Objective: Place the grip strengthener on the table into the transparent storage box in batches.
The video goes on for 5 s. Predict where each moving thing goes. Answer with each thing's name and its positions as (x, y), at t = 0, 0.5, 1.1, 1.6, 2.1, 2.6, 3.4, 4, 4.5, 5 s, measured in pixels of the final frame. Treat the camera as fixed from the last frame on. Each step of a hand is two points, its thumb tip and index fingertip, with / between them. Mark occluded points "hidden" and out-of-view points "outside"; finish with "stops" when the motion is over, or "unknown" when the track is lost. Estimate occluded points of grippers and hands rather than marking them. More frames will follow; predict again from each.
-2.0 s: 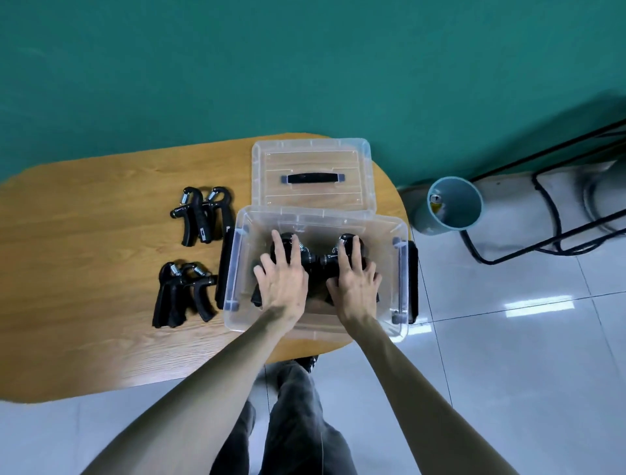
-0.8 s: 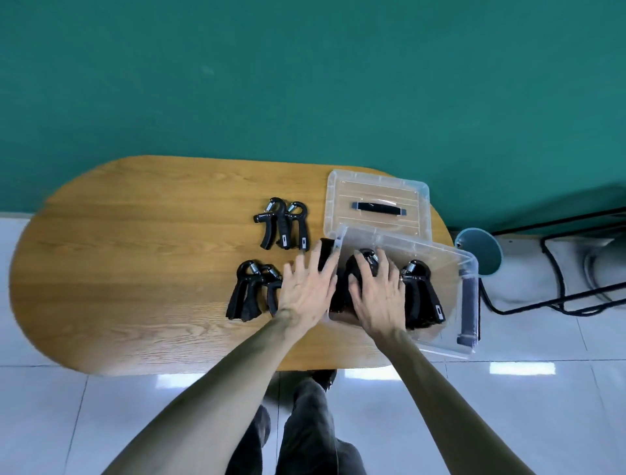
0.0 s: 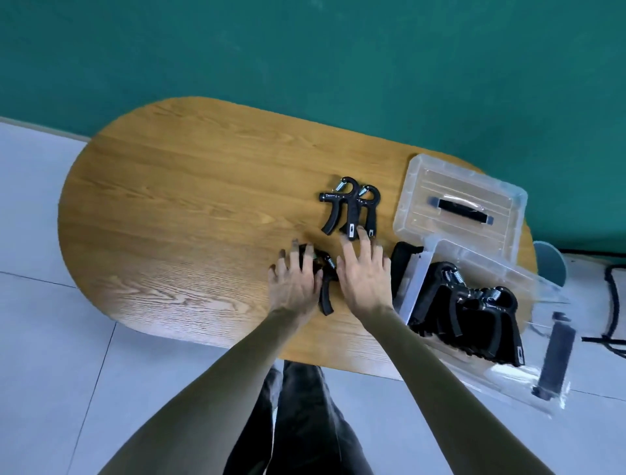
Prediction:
black grip strengthener: (297, 274) (300, 273) (298, 273) (291, 270) (312, 283) (425, 319) (447, 294) stops
black grip strengthener: (342, 206) (345, 203) (345, 205) (348, 224) (396, 281) (509, 347) (500, 316) (505, 319) stops
left hand: (319, 268)/(307, 243) (314, 279)/(300, 246) (314, 285)/(302, 244) (310, 273)/(302, 243) (328, 295)/(329, 249) (439, 339)/(456, 294) (464, 305)/(472, 268) (473, 305)/(466, 270) (443, 300)/(429, 265) (338, 293)/(322, 265)
right hand: (344, 261)/(349, 239) (324, 220)/(329, 190) (336, 216)/(329, 185) (334, 240)/(330, 207) (381, 308)/(386, 262) (485, 371)/(511, 328) (494, 327)/(504, 295) (484, 322)/(501, 294) (467, 307)/(474, 280) (375, 285)/(385, 257)

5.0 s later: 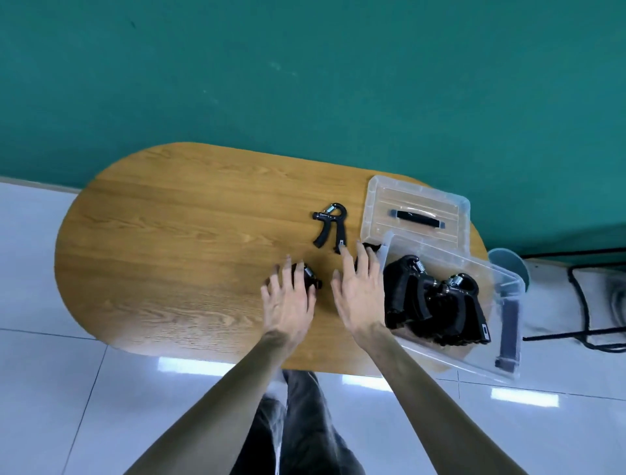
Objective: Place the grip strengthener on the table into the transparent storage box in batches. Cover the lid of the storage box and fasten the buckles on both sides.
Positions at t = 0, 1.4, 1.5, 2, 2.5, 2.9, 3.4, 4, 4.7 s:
black grip strengthener: (301, 284) (297, 286) (296, 280) (279, 266) (315, 266) (405, 286) stops
black grip strengthener: (332, 225) (333, 224) (330, 225) (320, 227) (376, 258) (464, 304) stops
left hand: (311, 285)/(296, 264) (304, 304)/(293, 263) (304, 294)/(293, 255) (296, 272)/(281, 239) (333, 274)/(324, 235) (424, 297)/(424, 261) (430, 286)/(427, 256) (432, 287)/(430, 257) (464, 217)/(455, 188)
right hand: (340, 273)/(347, 250) (317, 235)/(325, 207) (314, 235)/(324, 207) (306, 238)/(316, 210) (361, 276)/(378, 241) (447, 319)/(470, 288) (459, 307)/(473, 281) (457, 308)/(472, 283) (475, 227)/(487, 204)

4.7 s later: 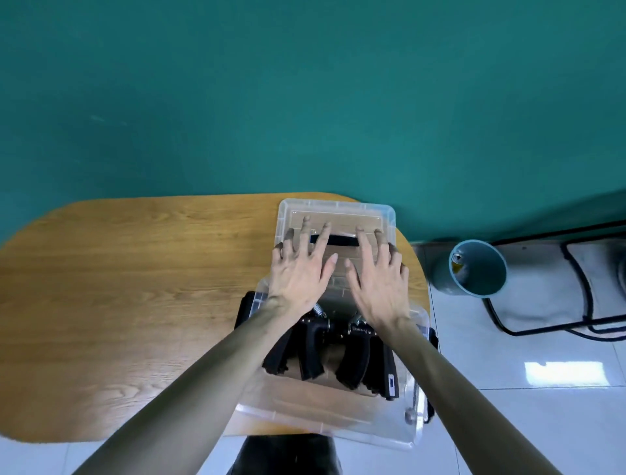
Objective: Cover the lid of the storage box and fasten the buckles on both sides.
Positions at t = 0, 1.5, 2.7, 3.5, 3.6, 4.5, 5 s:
clear lid with black handle: (335, 240) (333, 233) (365, 229) (338, 355) stops
left hand: (333, 254)/(323, 219) (319, 229)/(312, 205) (348, 234)/(331, 184) (321, 363)/(306, 312) (319, 361)/(305, 311) (314, 358)/(303, 308) (307, 352)/(297, 305)
right hand: (351, 261)/(365, 231) (355, 228)/(365, 211) (401, 232)/(422, 205) (368, 373)/(389, 342) (366, 370)/(387, 339) (364, 368)/(385, 334) (372, 368)/(394, 333)

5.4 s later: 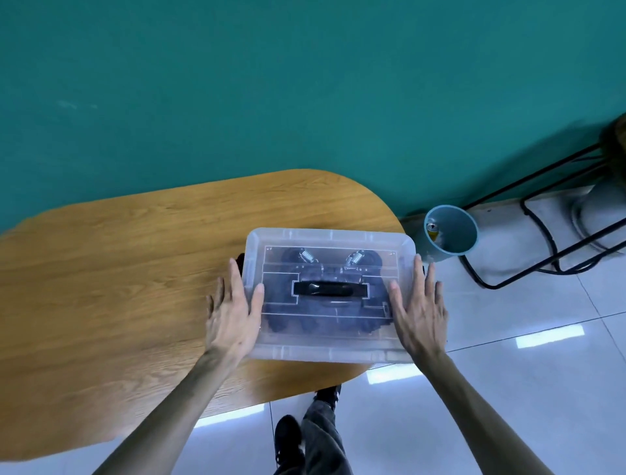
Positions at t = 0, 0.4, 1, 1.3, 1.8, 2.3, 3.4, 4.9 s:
black box buckle: (236, 289) (234, 289) (235, 289) (236, 289) (236, 288) (240, 287) (243, 276) (243, 276)
left hand: (258, 285)/(230, 260) (272, 288)/(247, 252) (299, 290)/(267, 259) (299, 290)/(269, 260) (298, 291)/(266, 263) (296, 290)/(277, 267) (303, 290)/(285, 264) (290, 293)/(278, 280)
right hand: (392, 283)/(416, 259) (391, 284)/(416, 258) (366, 294)/(389, 266) (370, 293)/(387, 265) (369, 293)/(388, 264) (370, 294)/(389, 264) (373, 296)/(388, 269) (371, 306)/(376, 278)

